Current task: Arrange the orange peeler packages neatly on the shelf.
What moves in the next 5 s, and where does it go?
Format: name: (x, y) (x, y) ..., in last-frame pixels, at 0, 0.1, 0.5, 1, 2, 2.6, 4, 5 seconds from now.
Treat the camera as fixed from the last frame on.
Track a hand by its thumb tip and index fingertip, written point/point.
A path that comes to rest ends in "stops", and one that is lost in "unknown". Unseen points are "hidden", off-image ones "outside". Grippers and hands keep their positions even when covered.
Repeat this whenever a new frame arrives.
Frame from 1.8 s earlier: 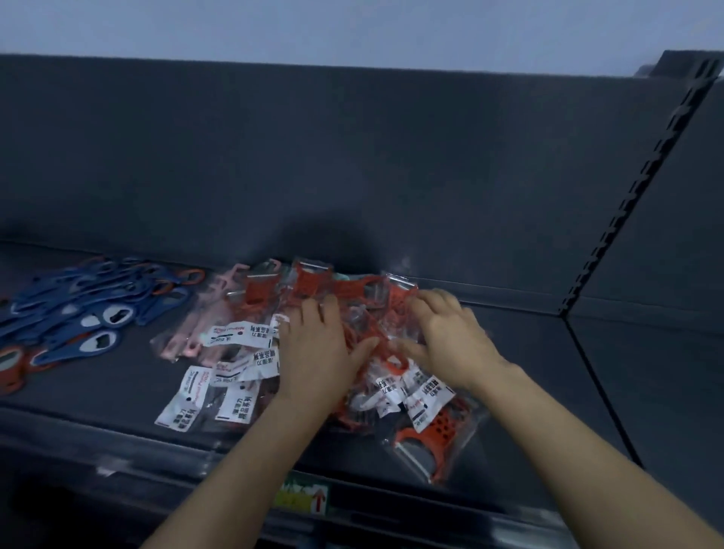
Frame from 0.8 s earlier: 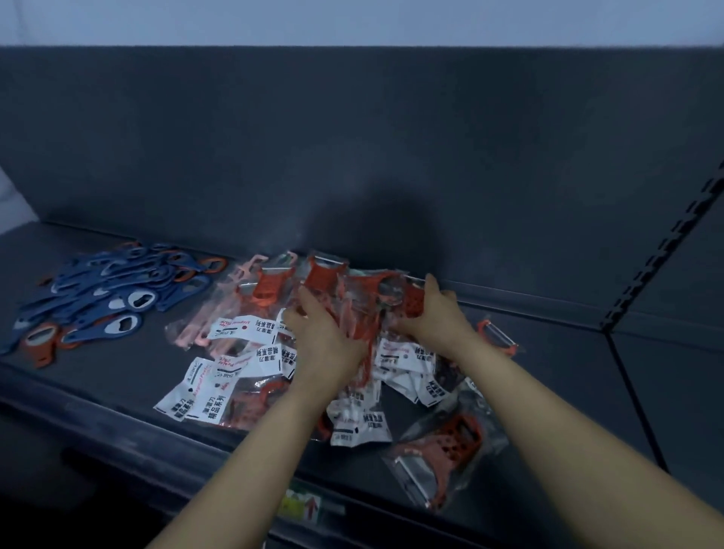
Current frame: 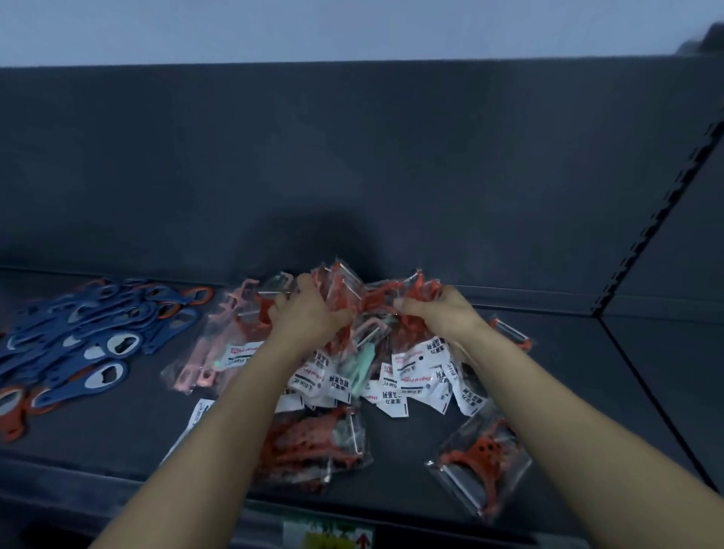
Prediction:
bunch of orange peeler packages: (336, 311) (338, 310) (353, 302) (387, 294) (455, 329) (624, 338) outside outside
small bunch of orange peeler packages: (416, 323) (414, 322) (436, 318) (505, 344) (537, 352) outside outside outside
left hand: (349, 309)/(311, 283) (348, 312)/(316, 281) (363, 315)/(348, 291) (403, 301)/(388, 270) (483, 324)/(462, 296) (674, 329)/(641, 298) outside outside
right hand: (391, 309)/(407, 302) (399, 303)/(412, 297) (429, 297)/(439, 289) (506, 332)/(507, 328) (516, 339)/(533, 334) outside outside outside

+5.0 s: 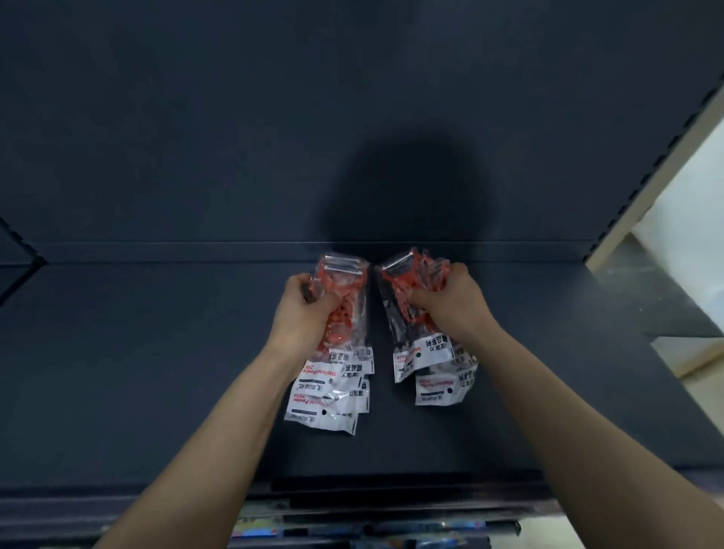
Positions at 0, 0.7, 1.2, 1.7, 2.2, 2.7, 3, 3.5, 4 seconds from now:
bunch of orange peeler packages: (339, 328) (389, 319) (360, 337) stops
small bunch of orange peeler packages: (419, 311) (491, 336) (621, 320) (616, 303) (587, 291) (599, 301) stops
orange peeler package: hidden (401, 287) (515, 313) (530, 306) (512, 296) (519, 300) (518, 287) stops
orange peeler package: hidden hidden hidden (535, 320) (535, 320) (535, 320) (508, 329) (524, 313) (575, 272)
orange peeler package: hidden (449, 337) (451, 331) (451, 331) (451, 331) (467, 348) (447, 340) (467, 320) (513, 300)
left hand: (337, 288)/(320, 280) (398, 274)/(395, 268) (523, 279)/(506, 279) (541, 283)/(524, 280) (536, 299)/(525, 287) (478, 297)/(465, 283) (463, 326)/(439, 302) (473, 304)/(447, 294) (516, 287)/(492, 275)
right hand: (405, 289)/(434, 273) (491, 283)/(496, 310) (573, 269)/(581, 273) (581, 288)/(582, 269) (556, 285)/(550, 275) (531, 281)/(528, 278) (469, 324)/(481, 302) (492, 301)/(507, 288) (557, 257)/(554, 249)

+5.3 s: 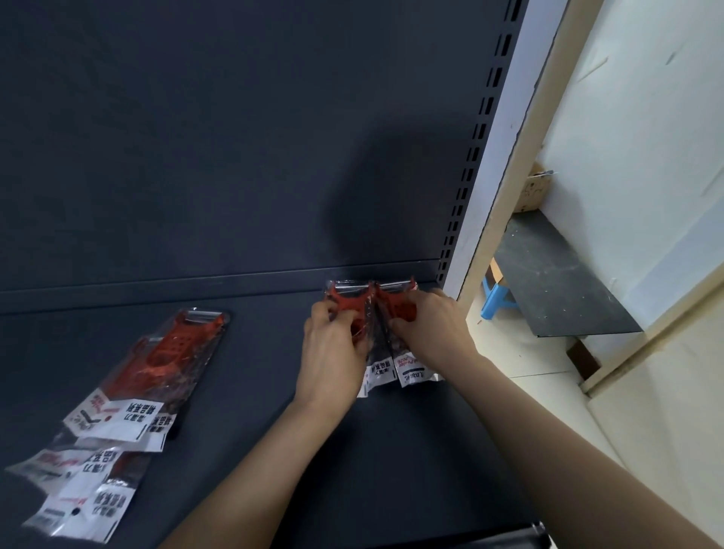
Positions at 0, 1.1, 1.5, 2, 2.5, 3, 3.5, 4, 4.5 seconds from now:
bunch of orange peeler packages: (136, 396) (136, 396) (162, 393) (185, 410) (176, 405) (168, 397) stops
orange peeler package: (356, 326) (338, 338) (338, 335) (338, 335) (338, 335) hidden hidden hidden hidden
orange peeler package: hidden (163, 356) (167, 354) (217, 355) (254, 348) (346, 316) (403, 318) (403, 322) (412, 321)
orange peeler package: hidden hidden hidden (166, 395) (161, 383) (265, 345) (355, 324) (355, 328) (347, 334)
left hand: (363, 333)/(362, 311) (248, 330)/(247, 312) (152, 367)/(145, 351) (176, 372)/(157, 363) (180, 357)/(158, 350) (280, 315)/(268, 305) (361, 300)/(347, 299) (349, 316)/(350, 294) (279, 316)/(273, 294)
right hand: (393, 315)/(400, 302) (316, 305)/(324, 285) (160, 345)/(194, 341) (182, 331)/(218, 331) (208, 311)/(259, 306) (325, 278)/(355, 281) (392, 290)/(408, 292) (395, 303)/(399, 309) (353, 285)/(353, 269)

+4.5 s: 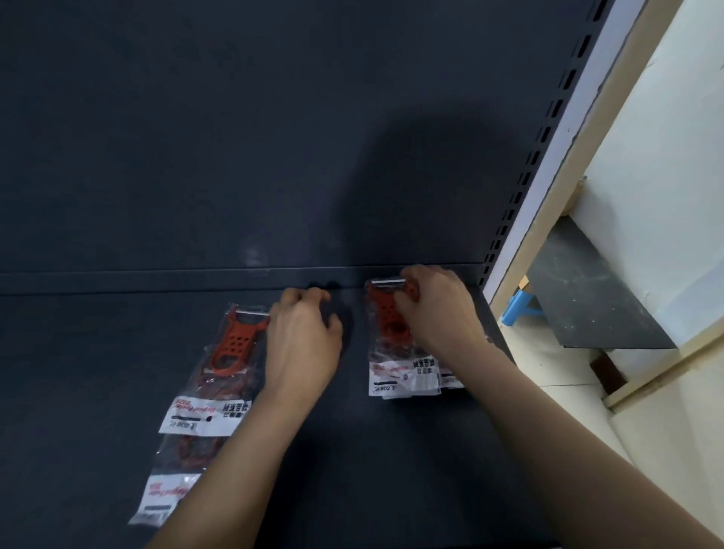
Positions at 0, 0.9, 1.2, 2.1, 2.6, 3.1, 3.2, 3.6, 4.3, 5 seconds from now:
orange peeler package: (455, 325) (472, 324) (472, 324) (472, 324) (445, 322) stops
orange peeler package: (226, 364) (137, 348) (157, 352) (321, 333) (341, 330) (349, 331) stops
orange peeler package: (187, 462) (214, 424) (245, 371) (383, 336) (403, 333) stops
left hand: (328, 311)/(322, 289) (134, 355)/(108, 337) (153, 355)/(136, 335) (323, 326)/(305, 313) (355, 341)/(334, 309) (366, 346)/(340, 302) (362, 348)/(344, 305) (360, 346)/(351, 308) (351, 315)/(347, 318) (342, 318)/(348, 294)
right hand: (402, 285)/(401, 268) (159, 404)/(208, 349) (221, 344)/(261, 318) (386, 285)/(390, 287) (434, 300)/(447, 291) (433, 303)/(444, 294) (434, 303)/(445, 294) (433, 304)/(445, 297) (435, 302)/(445, 299) (433, 299)/(449, 290)

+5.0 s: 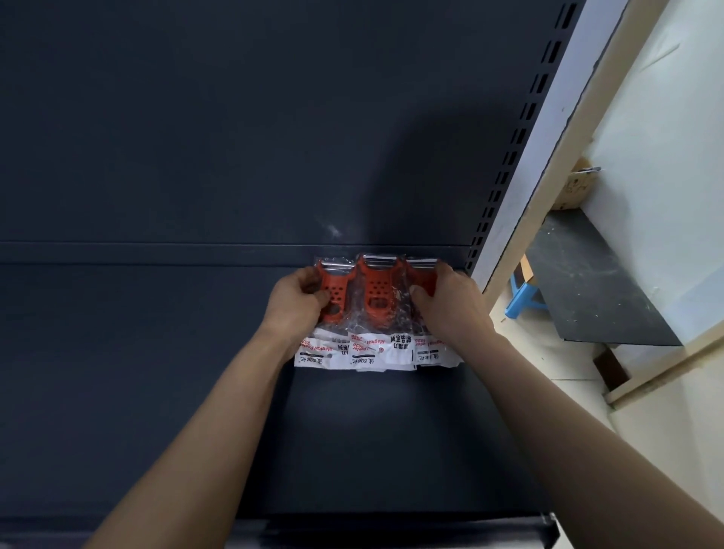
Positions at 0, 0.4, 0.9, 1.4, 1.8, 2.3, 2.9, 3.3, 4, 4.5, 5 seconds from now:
small bunch of orange peeler packages: (428, 303) (428, 307) (409, 318) hidden hidden hidden hidden hidden hidden hidden hidden
orange peeler package: (428, 303) (428, 307) (409, 318) hidden hidden hidden hidden hidden hidden hidden hidden
orange peeler package: (333, 308) (327, 315) (313, 322) (313, 322) hidden hidden hidden hidden hidden hidden hidden
left hand: (324, 295)/(331, 272) (296, 279)/(295, 267) (164, 305)/(168, 276) outside outside outside outside outside outside outside outside
right hand: (414, 279)/(432, 271) (413, 268)/(428, 259) (257, 298)/(282, 270) outside outside outside outside outside outside outside outside

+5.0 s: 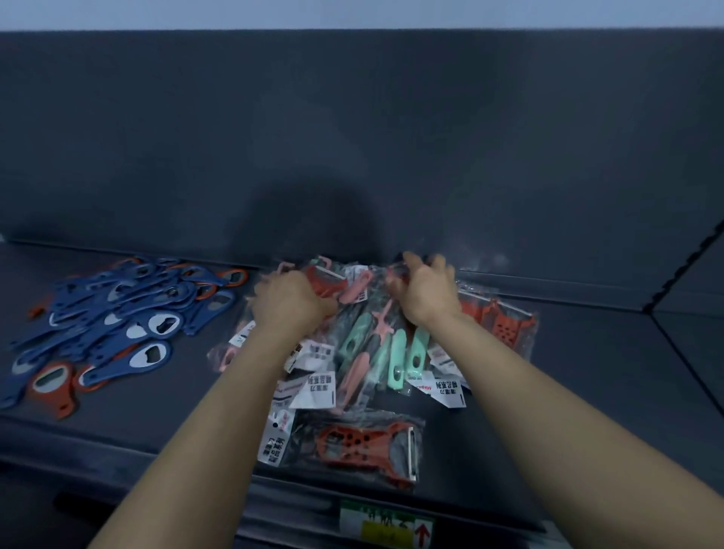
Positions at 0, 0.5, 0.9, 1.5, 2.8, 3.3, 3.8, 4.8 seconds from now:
orange peeler package: (317, 292) (292, 306) (301, 324) (354, 296) (490, 307) (498, 299) (471, 302) outside
small bunch of orange peeler packages: (436, 311) (432, 317) (427, 313) (465, 325) (535, 351) (551, 346) (539, 342) outside
left hand: (339, 300)/(301, 307) (304, 301)/(272, 303) (317, 337)/(258, 306) (364, 310)/(341, 300) (485, 330)/(469, 298) (508, 316)/(490, 307) (487, 316)/(471, 306) outside
right hand: (391, 275)/(406, 255) (383, 295)/(388, 283) (382, 289)/(412, 274) (456, 297)/(454, 290) (559, 343)/(593, 303) (563, 313)/(587, 303) (527, 326)/(557, 308) outside

